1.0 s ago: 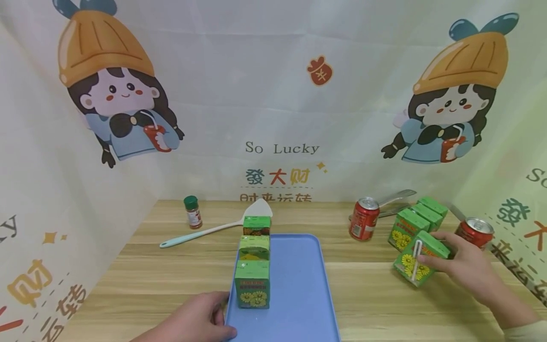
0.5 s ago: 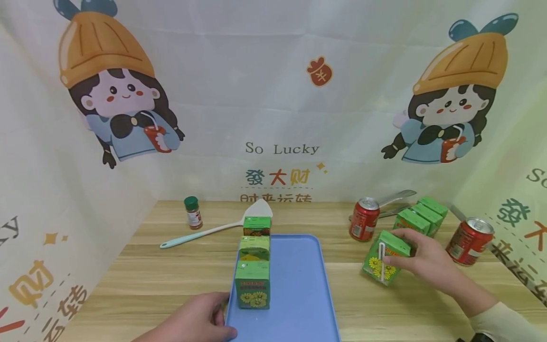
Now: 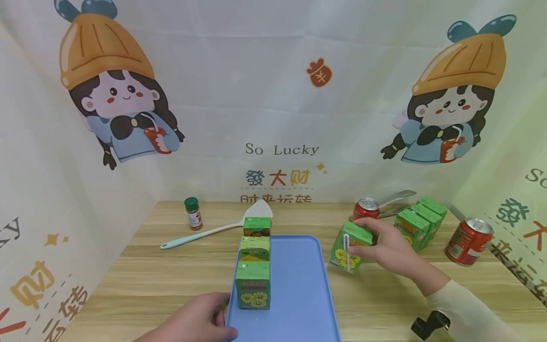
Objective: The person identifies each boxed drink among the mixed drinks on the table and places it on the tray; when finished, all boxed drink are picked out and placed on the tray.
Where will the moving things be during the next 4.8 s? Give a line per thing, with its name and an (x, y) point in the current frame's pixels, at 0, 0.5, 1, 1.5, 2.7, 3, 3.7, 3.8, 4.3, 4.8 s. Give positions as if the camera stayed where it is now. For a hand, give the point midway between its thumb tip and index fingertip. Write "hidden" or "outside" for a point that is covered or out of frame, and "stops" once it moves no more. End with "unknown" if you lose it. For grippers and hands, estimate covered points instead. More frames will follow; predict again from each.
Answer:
green chrysanthemum tea carton: (350, 248) (325, 240) (308, 235) (303, 234) stops
right hand: (336, 232) (311, 226) (295, 222) (289, 221) (289, 222) (293, 220) (323, 222) (328, 222) (357, 219) (374, 215)

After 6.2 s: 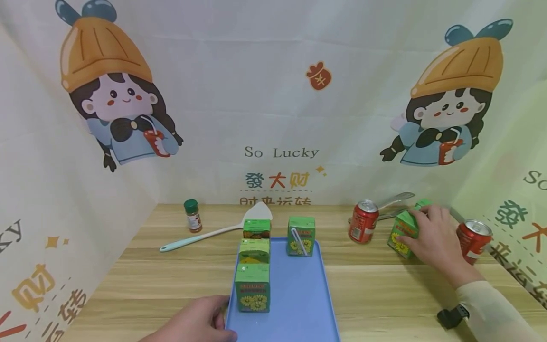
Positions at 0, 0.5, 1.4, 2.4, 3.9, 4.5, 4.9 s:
green chrysanthemum tea carton: (403, 235) (403, 235) (401, 236) (386, 237) (308, 256) (303, 258) (302, 258)
right hand: (388, 221) (386, 222) (383, 224) (366, 223) (293, 242) (289, 244) (288, 243)

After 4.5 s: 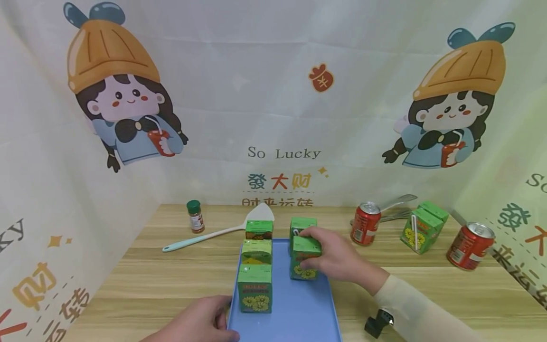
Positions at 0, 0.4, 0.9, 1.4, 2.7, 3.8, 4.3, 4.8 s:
right hand: (291, 245) (290, 244) (290, 241) (290, 241) (354, 223) (390, 213) (396, 216) (401, 216)

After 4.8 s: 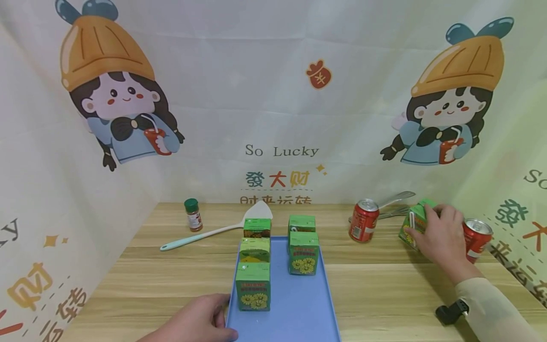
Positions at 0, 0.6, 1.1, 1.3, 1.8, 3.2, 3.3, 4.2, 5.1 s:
green chrysanthemum tea carton: (414, 227) (413, 228) (413, 228) (412, 228) (407, 229) (364, 238) (360, 241) (323, 267) (305, 277)
right hand: (399, 214) (400, 215) (397, 217) (397, 217) (395, 217) (349, 226) (344, 229) (308, 256) (291, 263)

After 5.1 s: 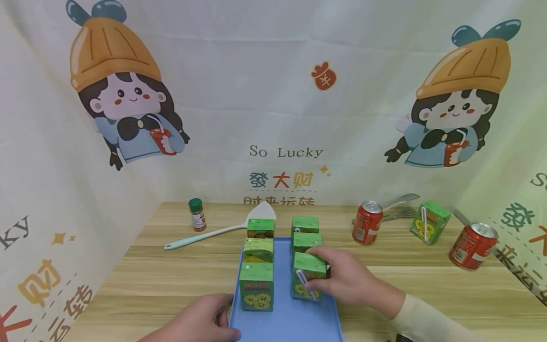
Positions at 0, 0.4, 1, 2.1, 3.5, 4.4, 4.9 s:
right hand: (295, 263) (294, 263) (296, 262) (354, 228) (404, 204) unknown

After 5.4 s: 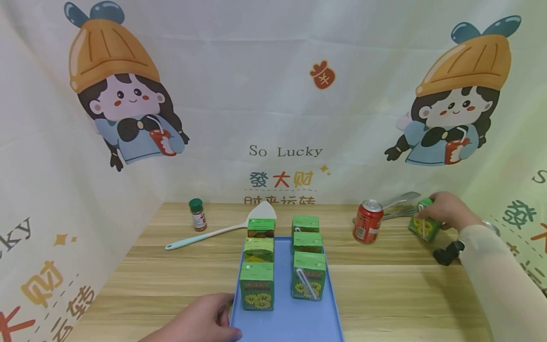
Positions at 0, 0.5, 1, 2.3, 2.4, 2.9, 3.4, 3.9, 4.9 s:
green chrysanthemum tea carton: (425, 221) (419, 219) (415, 219) (379, 246) (374, 250) (351, 276) (333, 301) (314, 311) hidden
right hand: (407, 207) (401, 204) (397, 204) (359, 230) (353, 234) (331, 259) (312, 283) (294, 294) unknown

